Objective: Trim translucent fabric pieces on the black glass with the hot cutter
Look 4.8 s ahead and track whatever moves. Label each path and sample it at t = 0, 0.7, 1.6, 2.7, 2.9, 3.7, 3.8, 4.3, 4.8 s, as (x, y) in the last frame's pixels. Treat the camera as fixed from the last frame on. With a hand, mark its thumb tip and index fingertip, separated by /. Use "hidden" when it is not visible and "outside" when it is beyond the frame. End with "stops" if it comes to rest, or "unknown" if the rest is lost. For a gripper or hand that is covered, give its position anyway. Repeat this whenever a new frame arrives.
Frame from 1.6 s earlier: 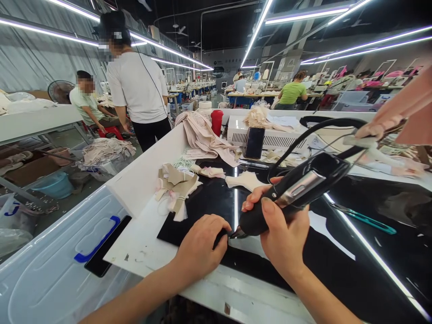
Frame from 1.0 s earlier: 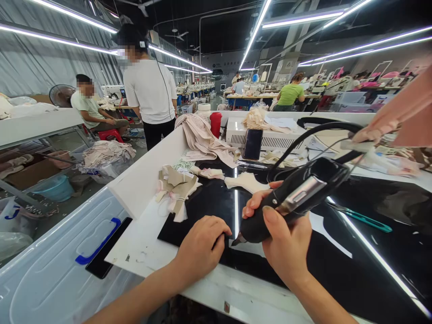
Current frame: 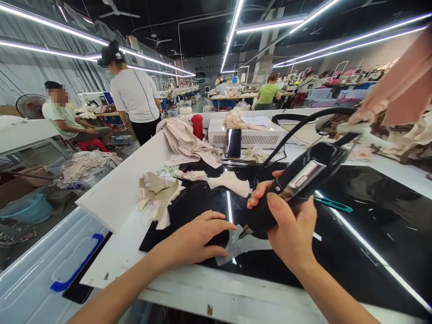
black hot cutter: (296, 185) (283, 184) (282, 202) (307, 183) (302, 181) (303, 186) (309, 190) (322, 198) (328, 205)
left hand: (228, 256)/(239, 232) (234, 275)/(238, 230) (232, 276)/(244, 227) (225, 230)/(231, 221) (246, 255)/(244, 229) (253, 269)/(246, 235) stops
right hand: (266, 191)/(276, 177) (252, 193)/(262, 179) (250, 209)/(257, 192) (273, 191)/(285, 181) (267, 189)/(280, 182) (269, 194)/(283, 183) (272, 197)/(286, 184) (284, 207)/(296, 190) (289, 214)/(300, 198)

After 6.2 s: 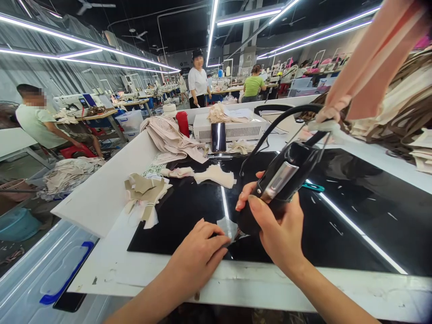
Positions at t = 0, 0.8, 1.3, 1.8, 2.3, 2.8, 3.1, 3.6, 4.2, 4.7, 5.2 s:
black hot cutter: (280, 184) (279, 191) (277, 197) (283, 198) (311, 176) (303, 172) (297, 172) (311, 169) (304, 170) (324, 163) (359, 153)
translucent fabric piece: (227, 229) (228, 231) (228, 230) (227, 229) (234, 228) (238, 225) (238, 227) (240, 225) (237, 229) (231, 230) (232, 239)
left hand: (222, 249)/(234, 244) (224, 255)/(235, 241) (223, 255)/(233, 245) (222, 256)/(232, 245) (224, 250)/(234, 240) (238, 241)/(247, 224) (238, 242)/(247, 224) (238, 241)/(248, 225) (233, 230)/(240, 216) (222, 219)/(223, 222) (229, 224)/(231, 226)
right hand: (246, 194)/(260, 182) (246, 200)/(260, 184) (246, 209)/(257, 190) (249, 210)/(259, 190) (269, 186)/(282, 170) (268, 180)/(280, 170) (263, 180)/(276, 170) (278, 173)/(290, 168) (272, 176)/(284, 171) (311, 174)/(315, 154) (287, 210)/(282, 192)

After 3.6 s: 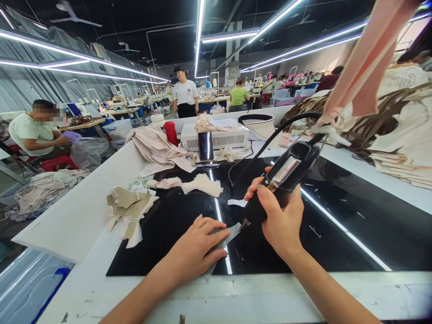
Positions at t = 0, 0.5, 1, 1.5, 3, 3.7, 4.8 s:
black hot cutter: (282, 180) (279, 181) (301, 174) (290, 180) stops
translucent fabric piece: (228, 236) (225, 240) (219, 241) (219, 252) (202, 182) hidden hidden
white paper pattern piece: (237, 202) (237, 202) (237, 202) (237, 202) (237, 202) (234, 204) (197, 242)
left hand: (226, 253)/(235, 234) (221, 241)/(227, 226) (210, 231)/(211, 233) (215, 236)/(217, 238) (201, 180)/(198, 178) (197, 192)/(201, 192) (204, 225)/(205, 222)
right hand: (257, 184)/(267, 178) (252, 186)/(262, 181) (284, 184)/(288, 164) (268, 219)/(262, 201) (205, 181)/(209, 180) (249, 207)/(240, 212) (218, 229)/(216, 223)

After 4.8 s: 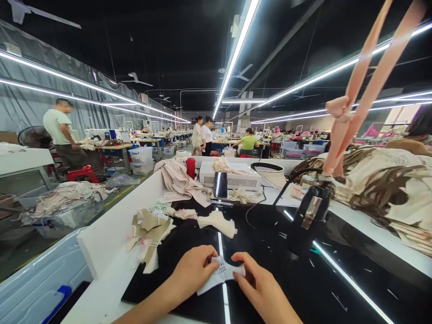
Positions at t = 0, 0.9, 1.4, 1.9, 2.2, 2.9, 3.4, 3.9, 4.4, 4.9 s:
white paper pattern piece: (221, 273) (225, 269) (223, 268) (225, 274) (227, 276) (229, 279) (230, 282) (230, 282) (229, 275) (228, 276)
clear pen: (222, 203) (217, 202) (218, 193) (243, 243) (251, 256) (244, 232) (253, 253) (253, 254) (250, 256) (247, 257)
left hand: (218, 266)/(218, 262) (221, 274)/(222, 277) (220, 273)/(224, 275) (220, 274)/(227, 277) (221, 277)/(228, 280) (222, 281)/(231, 284) (228, 289)/(234, 287) (230, 287)/(231, 288) (223, 288)/(232, 286) (223, 286)/(233, 285)
right hand: (233, 273)/(230, 266) (219, 208)/(219, 202) (221, 204)/(222, 198) (251, 236)/(251, 242) (249, 252)/(255, 258) (235, 216)/(228, 231) (234, 243)/(237, 247) (227, 246)/(234, 262) (232, 253)/(241, 268) (231, 256)/(240, 269)

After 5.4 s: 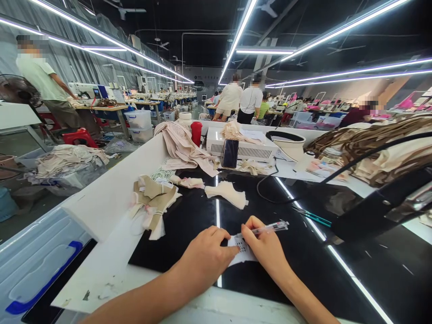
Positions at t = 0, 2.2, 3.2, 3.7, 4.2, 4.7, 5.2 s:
white paper pattern piece: (242, 248) (238, 241) (235, 248) (225, 197) (221, 184) (224, 189) (224, 188)
clear pen: (264, 229) (231, 169) (237, 174) stops
left hand: (229, 252)/(238, 253) (235, 248)/(230, 241) (227, 243)/(228, 238) (219, 191)/(217, 198) (221, 183)/(216, 183) (221, 190)/(215, 187) (222, 192)/(217, 188)
right hand: (242, 226)/(249, 237) (234, 171)/(237, 169) (240, 236)/(246, 240) (230, 194)/(235, 204) (225, 183)/(228, 182) (225, 189)/(230, 191) (222, 191)/(224, 189)

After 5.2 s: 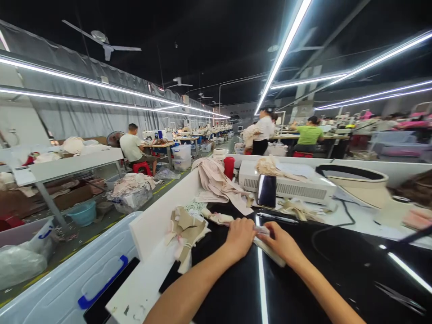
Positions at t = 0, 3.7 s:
white paper pattern piece: (262, 230) outside
stack of cream fabric pieces: (266, 247) outside
right hand: (259, 233)/(262, 231) outside

